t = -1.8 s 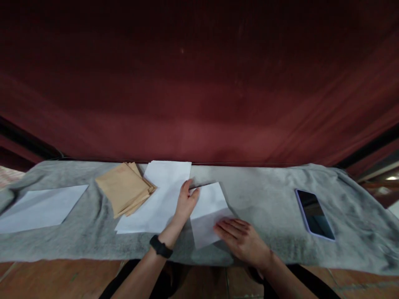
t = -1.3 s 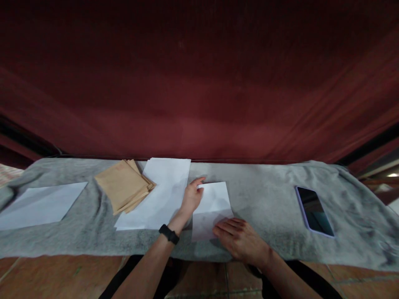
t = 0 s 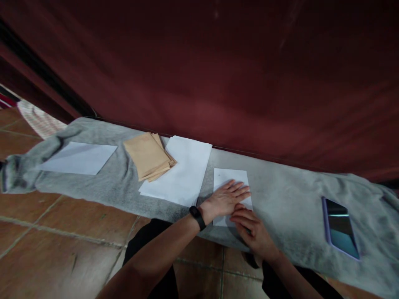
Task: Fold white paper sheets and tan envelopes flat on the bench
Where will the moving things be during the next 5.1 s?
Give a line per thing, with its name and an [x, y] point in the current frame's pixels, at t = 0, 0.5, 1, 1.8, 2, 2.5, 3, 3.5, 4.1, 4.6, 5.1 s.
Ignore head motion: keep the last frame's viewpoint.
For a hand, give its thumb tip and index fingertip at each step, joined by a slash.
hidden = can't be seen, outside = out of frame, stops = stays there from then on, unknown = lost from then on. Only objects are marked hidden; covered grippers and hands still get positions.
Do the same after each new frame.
folded white paper sheet: [232, 196] [232, 196] [232, 196] [233, 197] [234, 198] [233, 197] [232, 200] [232, 195] [232, 195] [233, 188] [234, 187]
left hand: [243, 205]/[251, 196] [243, 198]/[250, 190] [240, 193]/[244, 183] [245, 223]/[252, 205] [247, 235]/[254, 216] [248, 253]/[254, 230] [249, 268]/[254, 240] [235, 238]/[240, 226] [221, 223]/[235, 214] [217, 201]/[220, 198] [215, 199]/[220, 197]
right hand: [236, 225]/[229, 223] [235, 228]/[226, 225] [236, 227]/[228, 222] [253, 202]/[246, 201] [246, 202]/[240, 195] [239, 199]/[233, 187] [238, 193]/[236, 181] [241, 190]/[240, 179] [245, 193]/[242, 182] [254, 198]/[245, 189] [249, 208]/[242, 200]

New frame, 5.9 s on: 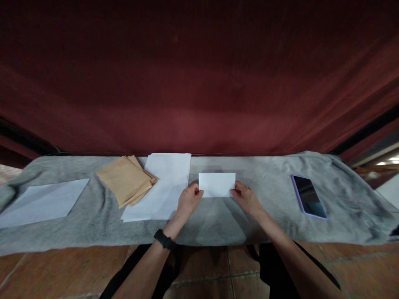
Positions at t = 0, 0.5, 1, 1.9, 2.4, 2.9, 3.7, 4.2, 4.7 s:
left hand: [201, 191]/[200, 196] [201, 190]/[199, 180] [202, 190]/[199, 181] [216, 203]/[217, 187] [212, 200]/[205, 185] [210, 195]/[204, 183] [229, 186]/[222, 175] [214, 186]/[208, 175] [212, 188]/[212, 176]
right hand: [233, 191]/[229, 186] [232, 190]/[231, 178] [231, 189]/[229, 181] [214, 200]/[215, 185] [220, 202]/[225, 186] [226, 201]/[231, 185] [230, 200]/[230, 186] [229, 194]/[230, 183] [217, 190]/[215, 179]

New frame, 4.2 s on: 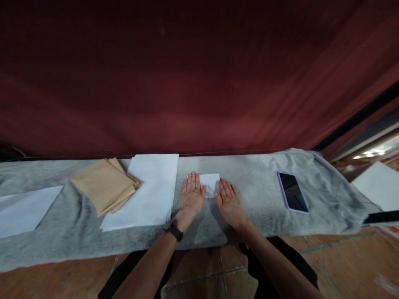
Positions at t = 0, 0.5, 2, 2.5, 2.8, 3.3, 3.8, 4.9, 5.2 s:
folded white paper sheet: [204, 186] [202, 185] [204, 186] [204, 186] [204, 186] [204, 187] [204, 187] [210, 179] [209, 182]
left hand: [203, 187]/[196, 176] [200, 189]/[201, 177] [223, 201]/[224, 188] [220, 188]/[220, 177] [211, 187]/[213, 176] [200, 188]/[197, 175] [196, 190]/[190, 177] [198, 181]/[199, 180] [194, 177]/[193, 173]
right hand: [217, 195]/[219, 183] [206, 191]/[204, 180] [226, 184]/[218, 177] [226, 183]/[219, 175] [213, 187]/[211, 176] [214, 190]/[215, 177] [220, 189]/[219, 177] [221, 180]/[219, 185] [223, 174]/[222, 181]

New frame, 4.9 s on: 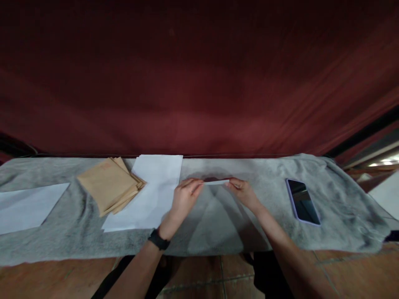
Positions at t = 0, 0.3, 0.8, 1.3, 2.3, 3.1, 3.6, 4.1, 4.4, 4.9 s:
left hand: [202, 185]/[203, 184] [197, 180]/[196, 175] [199, 182]/[195, 172] [199, 188]/[201, 179] [205, 193]/[198, 180] [225, 198]/[228, 187] [231, 208]/[233, 195] [231, 221]/[234, 206] [218, 202]/[217, 189] [212, 192]/[209, 179]
right hand: [226, 184]/[223, 189] [228, 179]/[226, 185] [227, 185]/[227, 186] [228, 186]/[229, 180] [220, 193]/[224, 179] [234, 192]/[226, 192] [229, 188]/[223, 184] [228, 192]/[221, 184] [224, 194]/[220, 184] [220, 194]/[221, 180]

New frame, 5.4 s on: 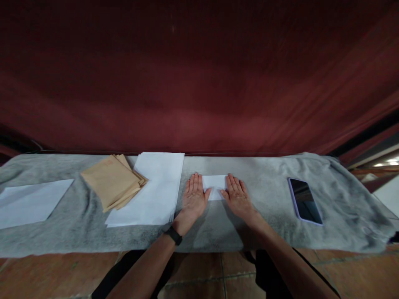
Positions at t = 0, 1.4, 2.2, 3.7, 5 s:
left hand: [209, 189]/[200, 177] [239, 221]/[237, 202] [196, 177]/[197, 165] [221, 203]/[221, 189] [207, 195]/[201, 182]
right hand: [223, 192]/[227, 178] [228, 184]/[221, 174] [231, 186]/[227, 189] [226, 184]/[220, 176] [225, 193]/[227, 179]

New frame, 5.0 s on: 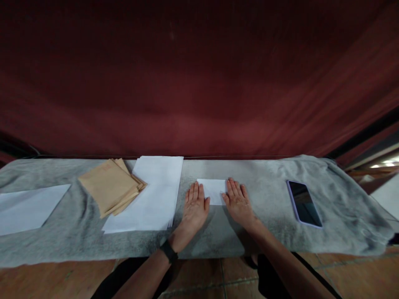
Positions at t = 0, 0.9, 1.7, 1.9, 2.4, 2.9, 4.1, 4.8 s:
left hand: [206, 198]/[200, 185] [211, 203]/[215, 188] [205, 197]/[201, 182] [213, 200]/[212, 187] [233, 221]/[236, 205] [225, 211]/[223, 193] [211, 196]/[202, 182] [227, 210]/[228, 196]
right hand: [225, 196]/[227, 182] [214, 204]/[215, 189] [229, 196]/[227, 183] [230, 193]/[228, 182] [231, 188]/[228, 178] [230, 188]/[228, 178] [224, 196]/[224, 182] [231, 192]/[228, 181]

